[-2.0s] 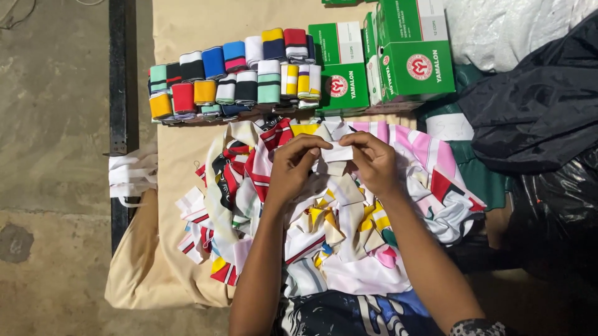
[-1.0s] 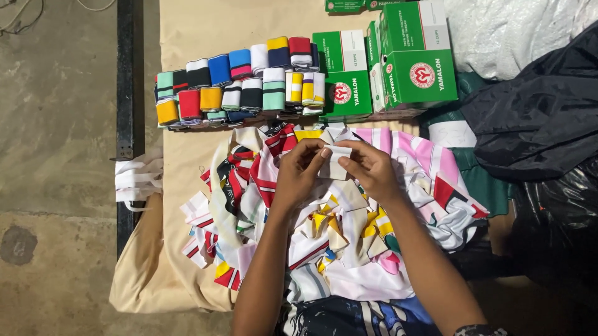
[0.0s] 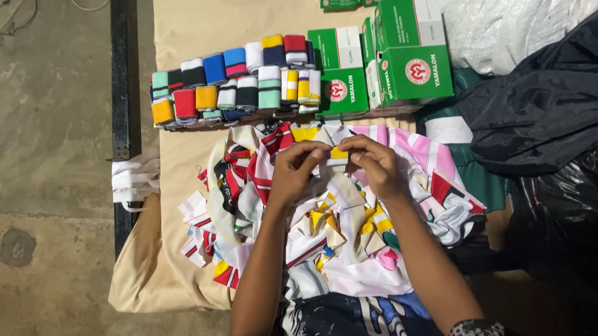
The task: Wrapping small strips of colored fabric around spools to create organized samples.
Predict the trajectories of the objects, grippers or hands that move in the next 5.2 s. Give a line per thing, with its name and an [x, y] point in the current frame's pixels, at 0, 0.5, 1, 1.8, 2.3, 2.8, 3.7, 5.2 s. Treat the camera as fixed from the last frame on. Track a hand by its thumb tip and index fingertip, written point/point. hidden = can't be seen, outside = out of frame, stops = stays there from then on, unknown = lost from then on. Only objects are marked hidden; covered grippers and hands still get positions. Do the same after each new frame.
left hand: [321, 152]/[329, 146] [330, 158]/[326, 143] [328, 158]/[326, 146] [329, 154]/[332, 149] [332, 161]/[331, 151] [325, 156]/[328, 146] [333, 158]/[328, 141] [326, 155]/[325, 140]

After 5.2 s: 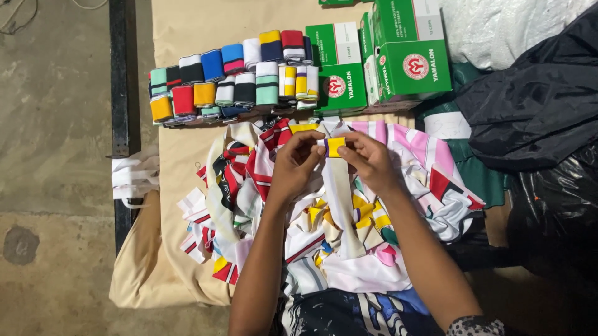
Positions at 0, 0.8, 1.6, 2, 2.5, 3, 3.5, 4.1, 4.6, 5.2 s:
white and yellow fabric strip with purple stripe: [334, 149] [335, 154] [335, 153] [335, 152] [335, 146] [335, 155] [333, 149] [334, 153] [335, 151] [347, 140]
left hand: [322, 151]/[321, 137] [317, 153]/[326, 142] [317, 145]/[325, 139] [325, 149]/[326, 144] [324, 150]/[324, 142] [317, 150]/[324, 142] [329, 157]/[326, 145] [323, 158]/[326, 144] [324, 150]/[328, 141] [343, 174]/[338, 156]
right hand: [340, 151]/[336, 139] [349, 150]/[340, 142] [339, 152]/[334, 144] [339, 150]/[337, 140] [337, 150]/[334, 143] [347, 147]/[338, 140] [346, 148]/[339, 130] [342, 153]/[337, 139] [349, 149]/[338, 139] [353, 142]/[352, 135]

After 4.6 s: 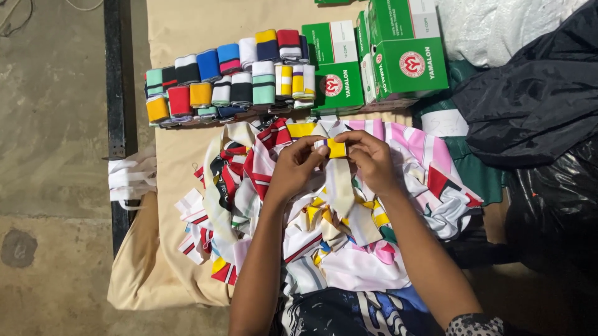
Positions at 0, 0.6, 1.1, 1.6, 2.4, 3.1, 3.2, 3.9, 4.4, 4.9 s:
white and yellow fabric strip with purple stripe: [334, 150] [346, 139] [422, 74] [384, 97] [332, 138] stops
left hand: [323, 149]/[327, 140] [342, 174]/[337, 156] [359, 197]/[339, 200] [344, 214]/[344, 193] [334, 144]/[327, 120] [328, 149]/[327, 140] [323, 149]/[328, 137] stops
right hand: [348, 148]/[337, 138] [352, 141]/[350, 134] [443, 70]/[454, 53] [398, 89]/[405, 77] [339, 143]/[333, 141] [336, 148]/[333, 141] [341, 150]/[335, 139] [337, 147]/[337, 124] [338, 147]/[331, 142] [337, 147]/[333, 137]

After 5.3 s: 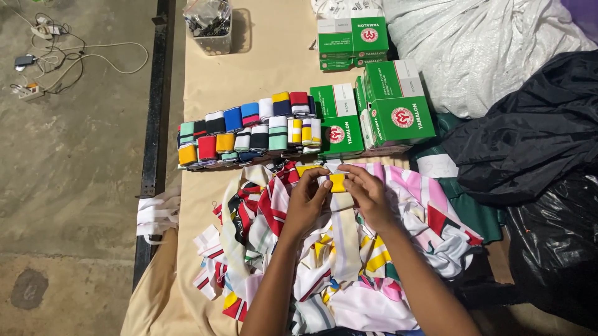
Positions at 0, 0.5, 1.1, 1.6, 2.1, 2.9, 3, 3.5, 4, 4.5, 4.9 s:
left hand: [329, 185]/[328, 175] [333, 185]/[332, 181] [333, 190]/[334, 179] [317, 186]/[330, 177] [343, 186]/[328, 159] [329, 181]/[332, 177] [333, 185]/[332, 179] [331, 187]/[330, 175] [324, 186]/[330, 175] [331, 184]/[332, 177] [330, 183]/[329, 176]

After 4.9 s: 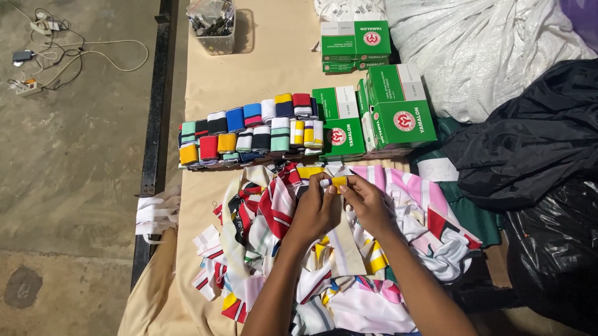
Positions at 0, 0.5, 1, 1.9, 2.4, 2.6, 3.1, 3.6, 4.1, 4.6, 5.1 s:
right hand: [342, 186]/[336, 181] [344, 186]/[337, 180] [344, 186]/[336, 181] [347, 184]/[340, 181] [344, 188]/[341, 182] [345, 190]/[341, 180] [338, 188]/[340, 170] [339, 192]/[335, 166] [338, 190]/[335, 182] stops

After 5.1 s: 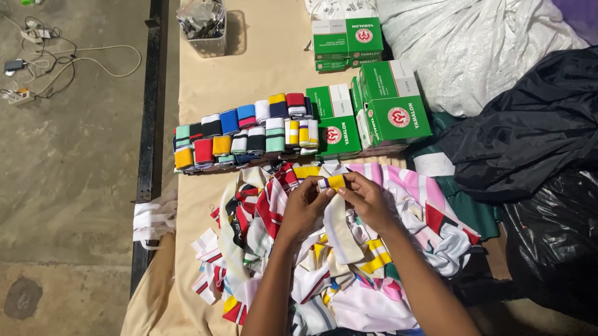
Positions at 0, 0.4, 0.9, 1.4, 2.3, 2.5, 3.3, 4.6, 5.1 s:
right hand: [339, 189]/[335, 181] [346, 188]/[339, 177] [341, 186]/[337, 170] [340, 182]/[333, 166] [346, 190]/[335, 180] [343, 187]/[337, 170] [342, 184]/[330, 168] [342, 185]/[337, 176] [343, 183]/[335, 170]

